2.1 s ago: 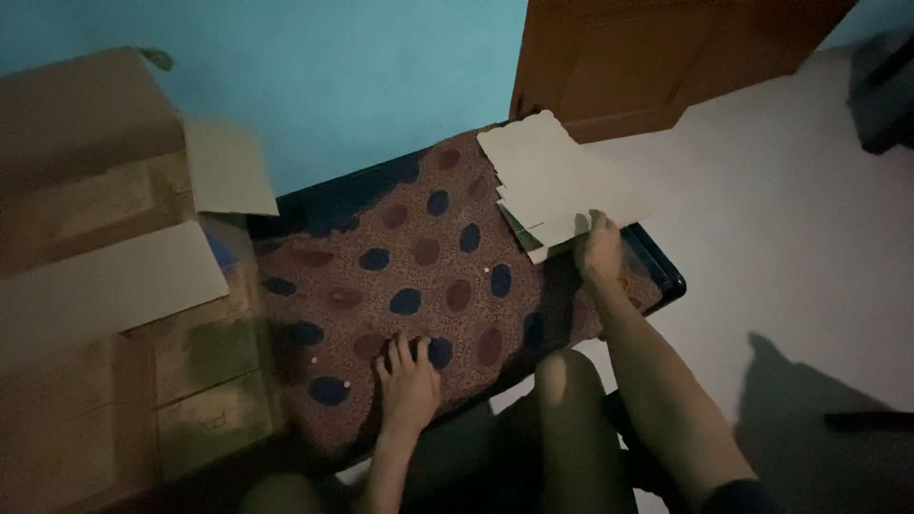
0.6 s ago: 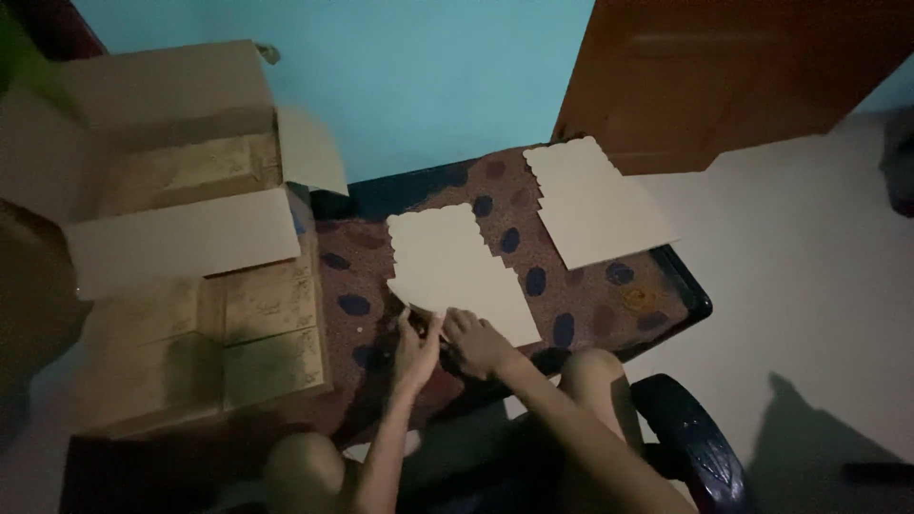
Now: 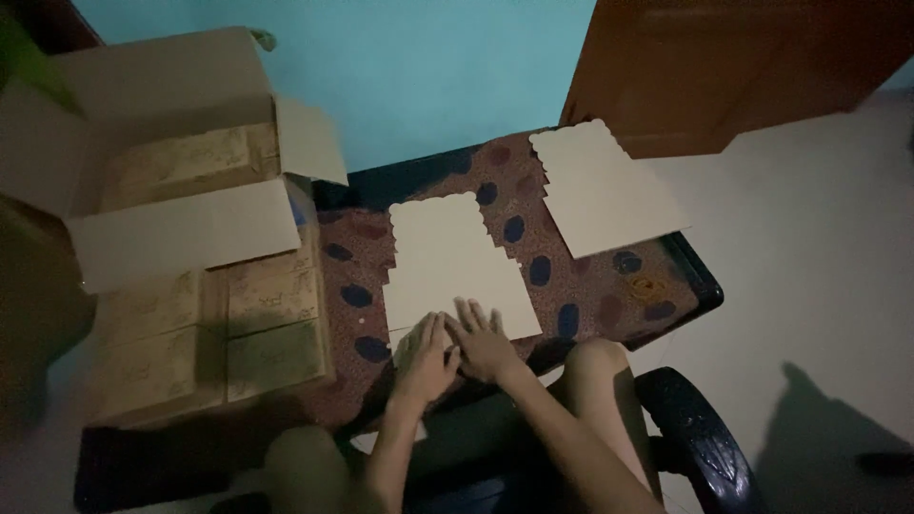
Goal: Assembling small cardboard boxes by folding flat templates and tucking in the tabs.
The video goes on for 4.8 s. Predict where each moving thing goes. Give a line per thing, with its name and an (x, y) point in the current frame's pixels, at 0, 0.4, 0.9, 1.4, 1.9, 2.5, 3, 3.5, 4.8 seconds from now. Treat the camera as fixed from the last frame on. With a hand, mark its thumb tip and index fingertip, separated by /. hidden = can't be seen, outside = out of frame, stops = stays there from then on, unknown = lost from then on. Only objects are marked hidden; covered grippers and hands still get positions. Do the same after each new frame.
left hand: (457, 344)/(439, 316) (451, 353)/(425, 321) (462, 354)/(460, 322) (462, 343)/(457, 335) (446, 343)/(450, 333) (435, 337)/(437, 340) (434, 310)/(439, 320) (438, 304)/(430, 310) (444, 314)/(442, 297)
right hand: (453, 351)/(447, 316) (476, 340)/(482, 304) (485, 336)/(479, 324) (482, 337)/(478, 334) (488, 338)/(480, 334) (485, 331)/(480, 330) (488, 319)/(489, 328) (499, 314)/(497, 316) (485, 315)/(488, 323)

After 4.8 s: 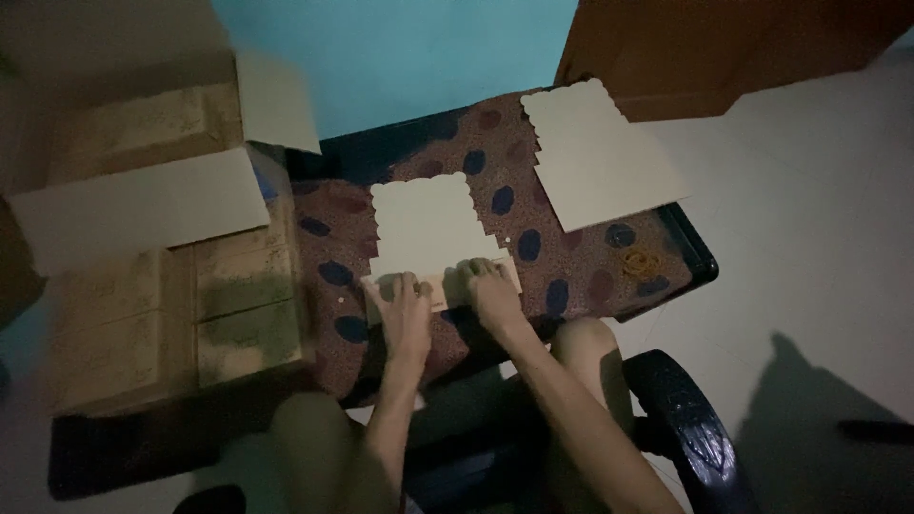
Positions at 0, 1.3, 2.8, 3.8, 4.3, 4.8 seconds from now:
left hand: (428, 293)/(426, 275) (449, 304)/(436, 264) (434, 305)/(394, 284) (401, 313)/(369, 296) (480, 341)/(454, 301) (450, 338)/(401, 309)
right hand: (473, 293)/(476, 302) (476, 290)/(483, 256) stops

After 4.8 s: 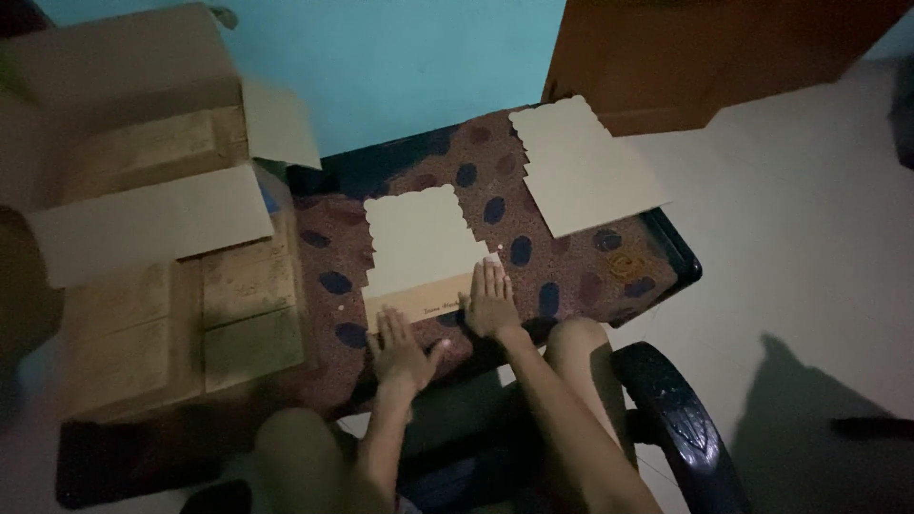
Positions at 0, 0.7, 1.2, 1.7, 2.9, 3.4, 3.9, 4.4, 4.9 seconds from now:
left hand: (448, 341)/(401, 315) (437, 343)/(391, 315) (479, 348)/(464, 308) (425, 319)/(415, 293) (424, 321)/(410, 291) (422, 319)/(410, 289) (422, 321)/(411, 289) (411, 325)/(410, 291) (418, 316)/(410, 294)
right hand: (463, 295)/(477, 265) (457, 309)/(463, 274) (475, 292)/(497, 270) (459, 302)/(451, 277) (445, 313)/(446, 280) (455, 297)/(451, 283) (445, 301)/(445, 282) (449, 296)/(442, 272) (455, 306)/(444, 276)

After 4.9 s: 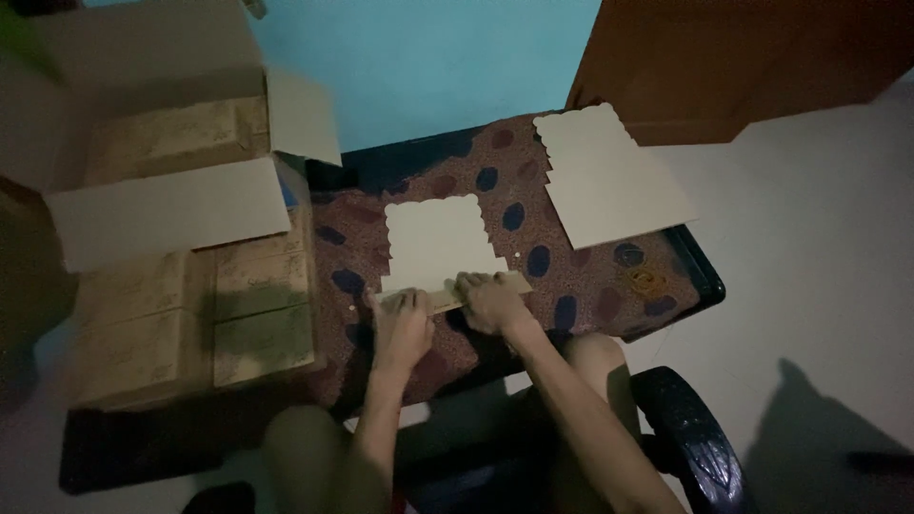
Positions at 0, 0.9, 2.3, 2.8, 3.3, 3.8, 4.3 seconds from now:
scalloped cardboard box template: (444, 261) (448, 290) stops
left hand: (429, 321)/(422, 298) (436, 352)/(433, 356) (424, 340)/(426, 304) (433, 302)/(412, 277) (446, 312)/(439, 286) (454, 319)/(443, 288) (457, 317)/(436, 283)
right hand: (467, 313)/(457, 281) (476, 344)/(481, 337) (500, 302)/(490, 295) (496, 295)/(477, 273) (497, 300)/(478, 271) (427, 293)/(425, 270) (479, 297)/(477, 259)

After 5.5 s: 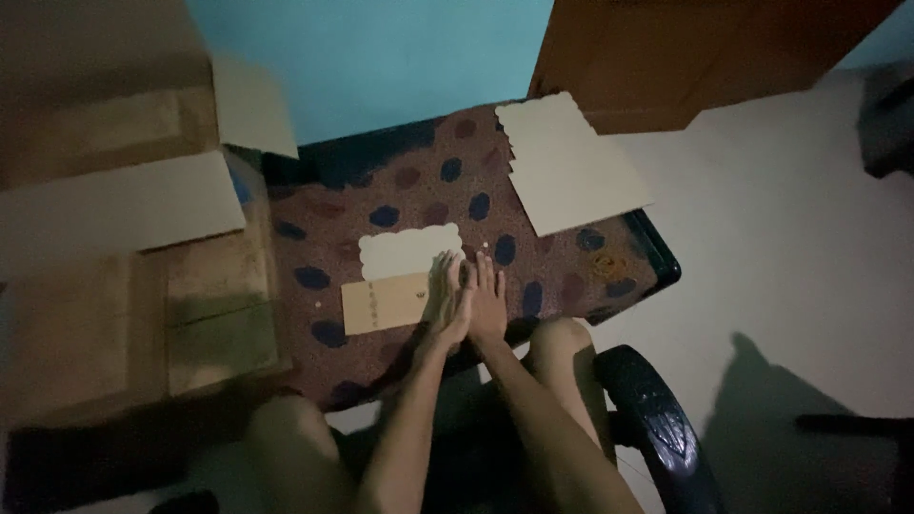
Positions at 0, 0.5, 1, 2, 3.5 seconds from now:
left hand: (470, 271)/(457, 248) (406, 313)/(390, 282) (381, 321)/(366, 287) (458, 327)/(449, 297) (362, 327)/(354, 279)
right hand: (460, 296)/(467, 267) (462, 295)/(468, 263) (444, 293)/(447, 266) (463, 308)/(461, 264) (454, 317)/(436, 269)

